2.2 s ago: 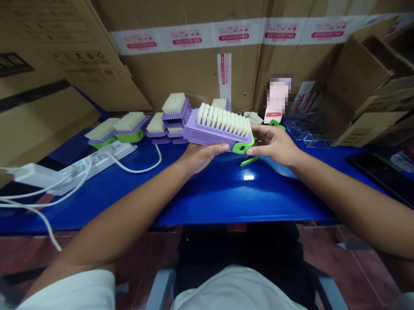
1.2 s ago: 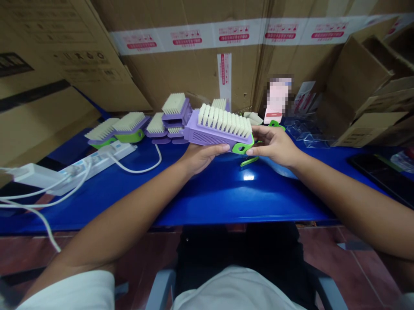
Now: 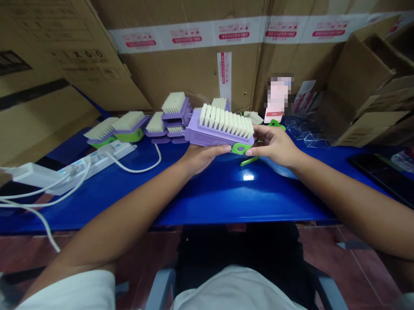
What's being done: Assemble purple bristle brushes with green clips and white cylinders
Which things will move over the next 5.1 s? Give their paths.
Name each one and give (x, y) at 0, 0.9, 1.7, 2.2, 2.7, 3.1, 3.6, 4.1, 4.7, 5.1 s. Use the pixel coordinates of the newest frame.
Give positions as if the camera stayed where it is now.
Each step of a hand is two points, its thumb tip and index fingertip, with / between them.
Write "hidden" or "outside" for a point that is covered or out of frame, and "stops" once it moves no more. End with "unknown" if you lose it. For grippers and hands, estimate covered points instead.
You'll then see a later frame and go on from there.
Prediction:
purple brush with white bristles and green end cap: (220, 129) (220, 129) (218, 130) (239, 139) (234, 144) (224, 125) (220, 126) (223, 130) (224, 133) (225, 133)
green clip with metal spring: (249, 160) (249, 160) (249, 160) (249, 160) (249, 160) (249, 160) (247, 161) (247, 159) (248, 157) (254, 151)
left hand: (233, 149)/(229, 120) (233, 149)/(229, 121) (233, 151)/(227, 131) (238, 184)/(241, 138) (242, 176)/(234, 138) (236, 151)/(213, 116) (223, 147)/(211, 117) (223, 149)/(215, 120) (223, 151)/(216, 124) (222, 151)/(217, 123)
right hand: (243, 158)/(236, 132) (243, 157)/(235, 131) (250, 133)/(241, 142) (237, 150)/(244, 156) (240, 145)/(241, 147) (239, 159)/(245, 135) (242, 167)/(241, 142) (239, 165)/(241, 143) (234, 159)/(246, 137) (241, 152)/(246, 131)

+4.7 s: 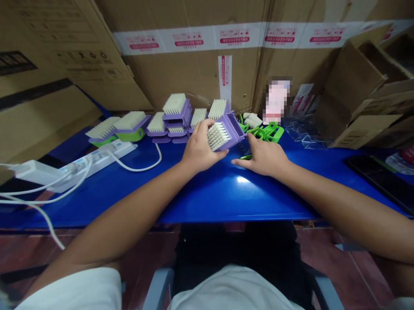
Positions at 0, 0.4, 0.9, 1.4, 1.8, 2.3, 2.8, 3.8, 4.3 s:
green clip with metal spring: (246, 157) (252, 151) (256, 135) (256, 125) (250, 130) (267, 124) (264, 122) (260, 128) (269, 119)
right hand: (233, 160)/(245, 138) (240, 153)/(246, 132) (244, 146)/(255, 118) (260, 120)/(258, 119) (256, 127)/(258, 121) (265, 127)/(267, 113) (261, 126)/(264, 122) (260, 127)/(270, 124) (268, 123)/(281, 121)

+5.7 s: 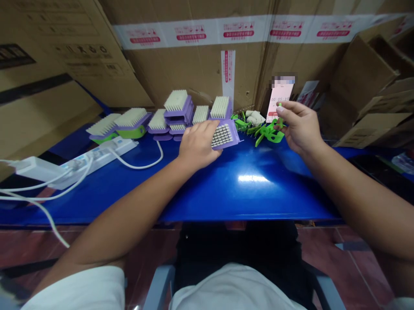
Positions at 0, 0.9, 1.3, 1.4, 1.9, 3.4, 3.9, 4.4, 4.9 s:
green clip with metal spring: (280, 115) (281, 116) (282, 115) (282, 115) (280, 117) (272, 123) (271, 122) (268, 124) (267, 125)
right hand: (271, 109)/(275, 106) (274, 105)/(275, 107) (275, 107)/(275, 107) (275, 107)/(275, 107) (274, 106)/(273, 108) (264, 123)/(268, 114) (265, 127)/(269, 117) (261, 127)/(268, 121) (261, 128)/(267, 122)

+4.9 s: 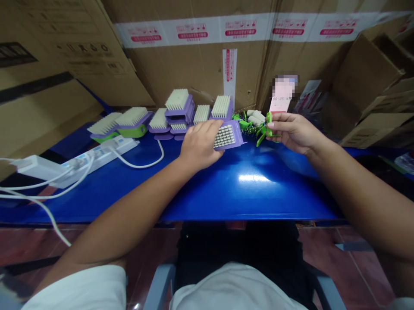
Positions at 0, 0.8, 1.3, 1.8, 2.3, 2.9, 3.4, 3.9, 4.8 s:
green clip with metal spring: (268, 125) (267, 127) (266, 129) (264, 130) (263, 130) (262, 131) stops
left hand: (220, 148)/(221, 123) (220, 148)/(223, 124) (220, 147)/(224, 124) (220, 148)/(224, 124) (221, 147)/(225, 124) (222, 148)/(227, 124) stops
right hand: (262, 128)/(268, 122) (260, 131)/(266, 124) (259, 133)/(265, 125) (258, 135)/(265, 126) (258, 136)/(263, 128) (256, 137)/(263, 129) stops

